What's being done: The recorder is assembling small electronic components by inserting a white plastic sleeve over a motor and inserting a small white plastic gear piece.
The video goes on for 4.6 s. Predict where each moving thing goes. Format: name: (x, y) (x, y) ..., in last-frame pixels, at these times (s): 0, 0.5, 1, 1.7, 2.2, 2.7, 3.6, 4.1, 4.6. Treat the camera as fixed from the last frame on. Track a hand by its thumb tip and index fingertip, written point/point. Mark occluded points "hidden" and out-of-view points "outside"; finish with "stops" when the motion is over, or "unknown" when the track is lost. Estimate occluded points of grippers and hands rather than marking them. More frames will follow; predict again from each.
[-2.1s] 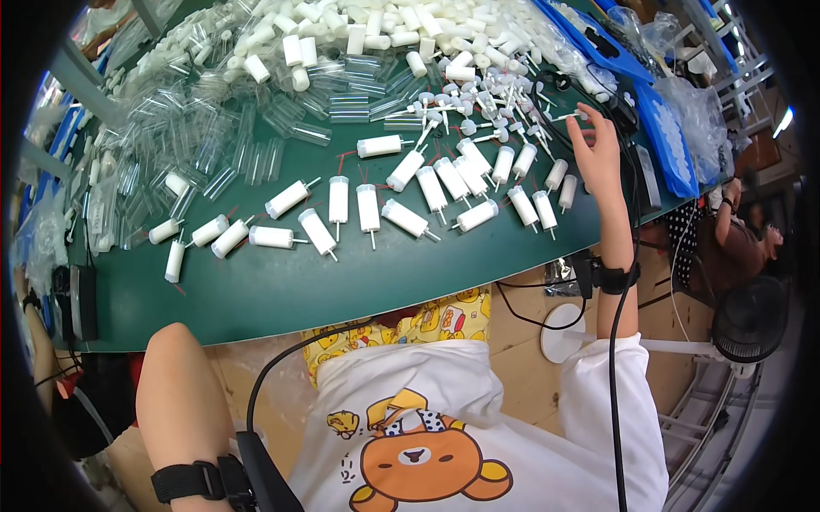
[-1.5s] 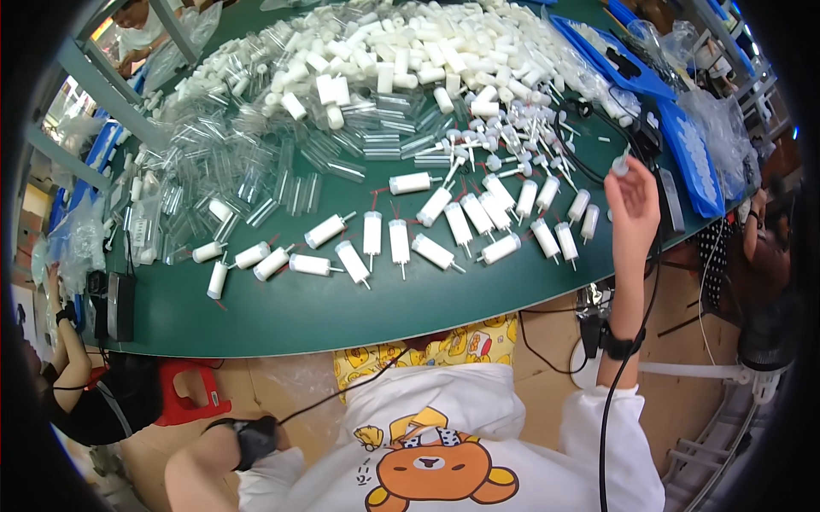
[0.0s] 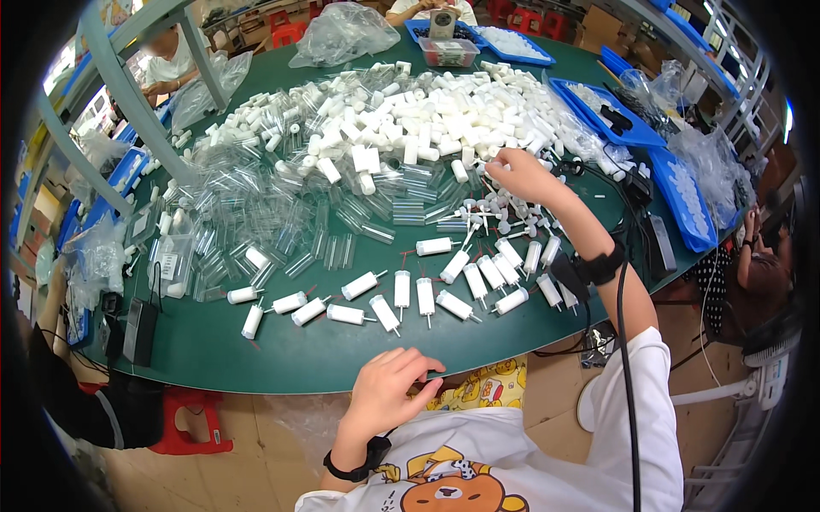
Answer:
gray plastic cap with white stem and red wires: hidden (451, 380) (462, 413) (496, 370) (481, 376) (483, 365) (466, 377) (454, 376) (451, 376)
white cylindrical sleeve: (488, 168) (442, 354) (443, 383) (414, 365) (426, 361) (424, 370) (438, 375) (449, 378) (448, 384)
left hand: (436, 381)/(436, 372) (418, 375)/(425, 345) (441, 397)/(438, 359) (417, 375)/(409, 341) (417, 368)/(422, 339) (433, 379)/(426, 357) (440, 379)/(436, 355) (448, 383)/(448, 363) (454, 389)/(440, 362)
right hand: (488, 169)/(500, 173) (472, 392)/(460, 373) (470, 423)/(459, 402) (517, 362)/(487, 356) (486, 360)/(458, 352) (486, 349)/(460, 353) (460, 377)/(452, 362) (451, 377)/(452, 357) (456, 370)/(450, 360)

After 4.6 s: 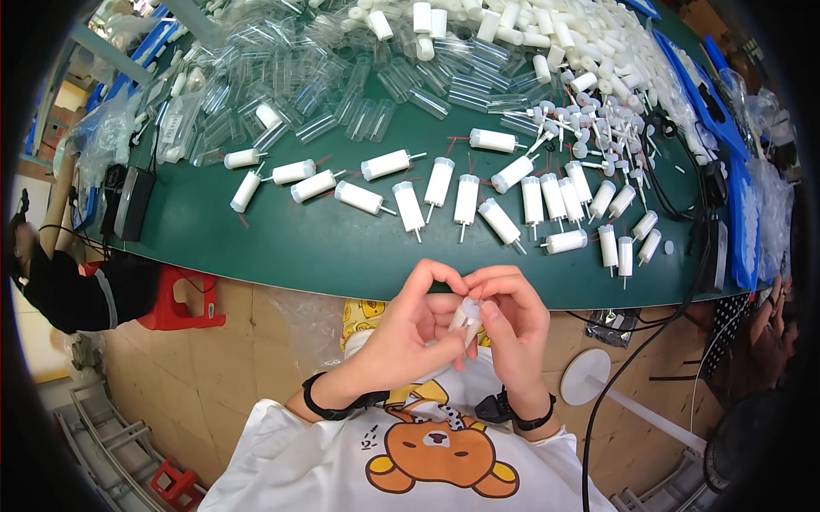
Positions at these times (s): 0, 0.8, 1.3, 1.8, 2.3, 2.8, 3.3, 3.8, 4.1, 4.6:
gray plastic cap with white stem and red wires: (470, 314) (500, 301) (540, 260) (546, 264) (550, 312) (523, 331) (503, 341) (489, 347) (491, 340) (498, 322)
white cylindrical sleeve: (464, 324) (473, 307) (525, 278) (525, 279) (521, 311) (491, 332) (477, 343) (468, 353) (468, 346) (485, 342)
clear plastic tube: (382, 120) (382, 120) (382, 120) (378, 159) (449, 306) (452, 333) (448, 345) (448, 357) (453, 351) (483, 345)
left hand: (468, 331)/(463, 292) (470, 322)/(479, 294) (412, 178)/(393, 136) (384, 164)/(356, 168) (446, 324)/(473, 279) (469, 350)/(463, 320) (457, 367)/(443, 341) (461, 372)/(459, 344) (469, 368)/(474, 335) (469, 346)/(499, 334)
right hand: (478, 308)/(476, 293) (480, 316)/(482, 275) (530, 269)/(514, 266) (532, 275)/(516, 261) (500, 325)/(520, 297) (468, 350)/(482, 321) (465, 357)/(467, 334) (452, 368)/(456, 342) (453, 363)/(458, 332) (502, 338)/(508, 309)

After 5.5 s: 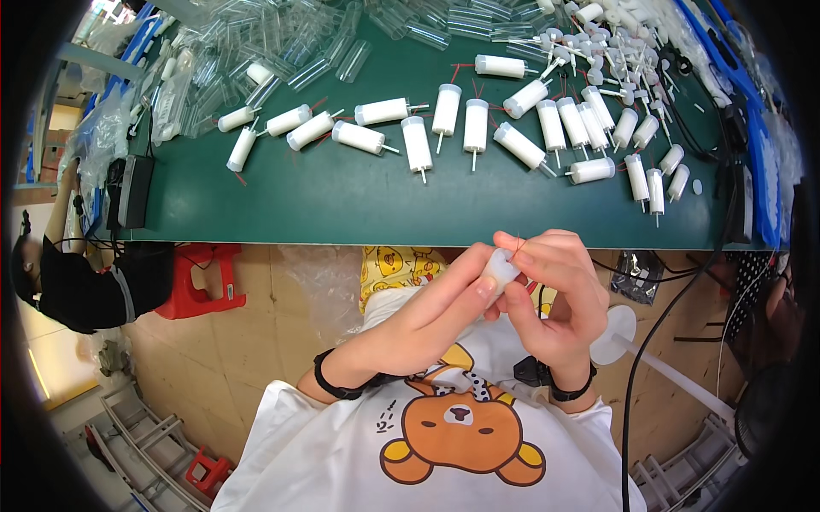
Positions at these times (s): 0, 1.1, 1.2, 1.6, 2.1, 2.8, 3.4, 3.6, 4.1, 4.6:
gray plastic cap with white stem and red wires: (504, 265) (476, 283) (475, 280) (471, 264) (473, 273) (462, 271) (457, 271) (457, 272) (457, 264) (459, 262)
white cylindrical sleeve: (495, 279) (473, 297) (472, 298) (468, 277) (469, 281) (461, 285) (457, 278) (459, 278) (457, 275) (459, 268)
clear plastic tube: (493, 282) (473, 300) (472, 301) (468, 277) (469, 281) (461, 286) (457, 278) (459, 278) (457, 275) (459, 268)
left hand: (488, 279)/(517, 269) (478, 289)/(500, 292) (476, 291)/(496, 293) (481, 268)/(491, 285) (485, 278)/(483, 305) (464, 277)/(496, 288) (477, 275)/(472, 290) (480, 277)/(477, 293) (477, 270)/(468, 288) (475, 263)/(470, 286)
right hand: (507, 279)/(518, 254) (494, 323)/(484, 282) (472, 330)/(466, 279) (441, 300)/(441, 268) (435, 283)/(438, 267) (442, 311)/(445, 267) (435, 316)/(445, 268) (444, 313)/(442, 265) (436, 298)/(439, 265) (436, 284)/(445, 258)

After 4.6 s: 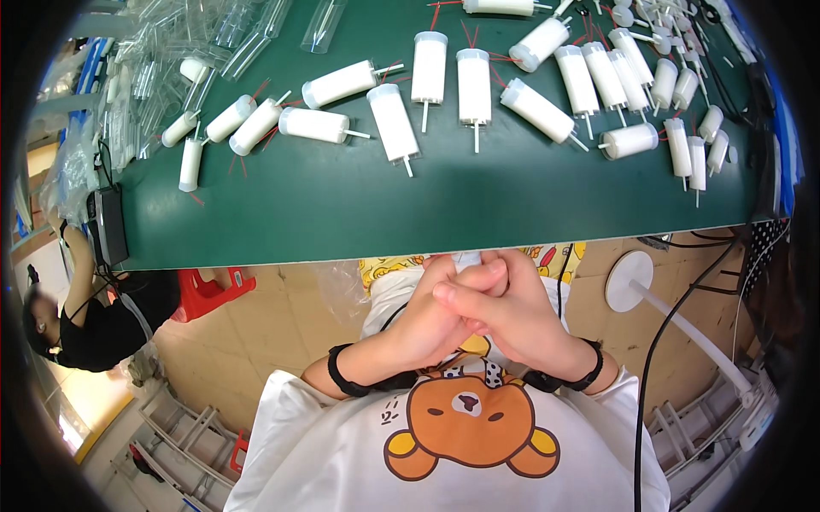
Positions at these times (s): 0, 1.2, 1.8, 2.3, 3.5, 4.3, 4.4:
gray plastic cap with white stem and red wires: (466, 259) (451, 254) (540, 290) (615, 234) hidden hidden hidden
white cylindrical sleeve: (468, 265) (456, 263) (536, 307) (611, 261) hidden hidden hidden
clear plastic tube: (468, 265) (456, 263) (535, 309) (610, 263) hidden hidden hidden
left hand: (487, 259)/(482, 287) (490, 266)/(477, 277) (544, 334)/(551, 283) (624, 288)/(614, 197) (572, 251)/(589, 197) (576, 251)/(595, 213) (576, 250)/(594, 216)
right hand: (441, 290)/(449, 250) (427, 299)/(458, 259) (527, 317)/(523, 265) (620, 272)/(635, 256) (673, 162)/(715, 137) (654, 137)/(702, 109) (655, 136)/(701, 109)

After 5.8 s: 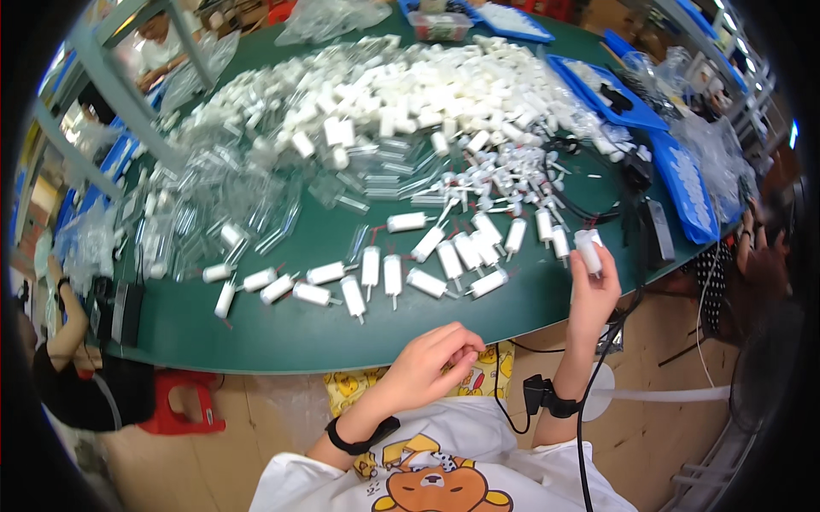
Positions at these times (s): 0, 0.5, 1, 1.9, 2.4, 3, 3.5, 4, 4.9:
bunch of assembled white cylinders: (588, 251) (401, 369) (301, 416) (306, 388) hidden hidden hidden hidden hidden
left hand: (470, 361)/(478, 352) (307, 413)/(316, 406) (309, 403)/(309, 398) (261, 380)/(260, 384) (246, 371)/(244, 372) (272, 392)/(259, 387) (236, 377)/(243, 380) (212, 390)/(222, 401) (209, 392)/(219, 405)
right hand: (573, 258)/(584, 245) (415, 402)/(412, 376) (331, 447)/(309, 426) (306, 399)/(317, 390) (302, 381)/(312, 384) (313, 356)/(323, 356) (336, 344)/(346, 339) (366, 342)/(377, 331) (237, 323)/(229, 283)

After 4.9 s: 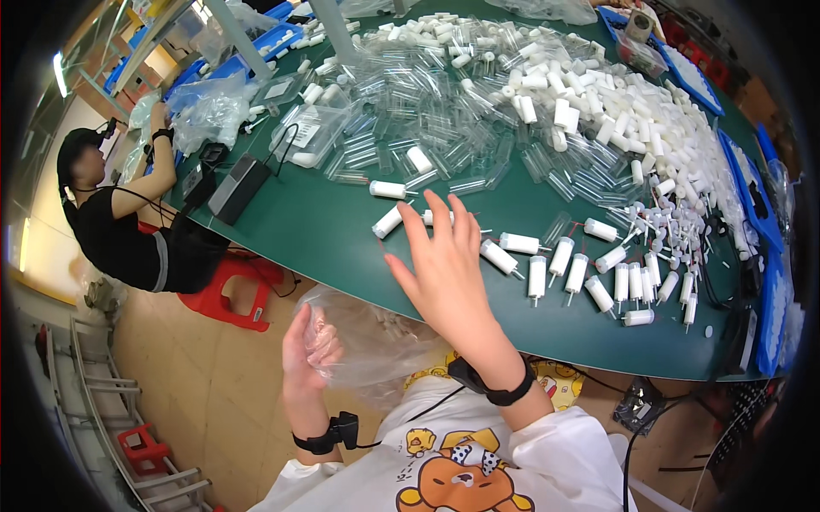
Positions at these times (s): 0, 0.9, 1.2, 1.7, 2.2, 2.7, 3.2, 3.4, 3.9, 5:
bunch of assembled white cylinders: (420, 223) (380, 323) hidden hidden hidden hidden hidden hidden hidden hidden
assembled white cylinder with clear casing: (387, 189) (387, 189) (387, 189) (367, 207) hidden hidden hidden hidden hidden hidden
bunch of assembled white cylinders: (519, 259) (519, 259) (519, 259) (519, 259) (519, 259) (511, 244) (479, 253) (439, 274) hidden hidden
bunch of assembled white cylinders: (627, 291) (627, 291) (627, 291) (627, 291) (627, 291) (627, 291) (627, 291) (627, 291) (627, 291) (602, 289)
left hand: (304, 305)/(312, 324) (287, 308)/(296, 328) (291, 307)/(300, 328) (297, 306)/(306, 326) (300, 306)/(311, 327) (293, 276)/(301, 297) (294, 278)/(303, 297) (303, 298)/(313, 319) (293, 311)/(302, 331) (326, 313)/(337, 334)
right hand: (395, 251)/(409, 206) (374, 358)/(358, 331) (368, 264)/(362, 238) (378, 243)/(368, 211) (457, 314)/(463, 288) (500, 266)/(512, 224) (489, 275)/(482, 233) (459, 301)/(441, 255) (419, 367)/(397, 341) (581, 303)/(601, 274)

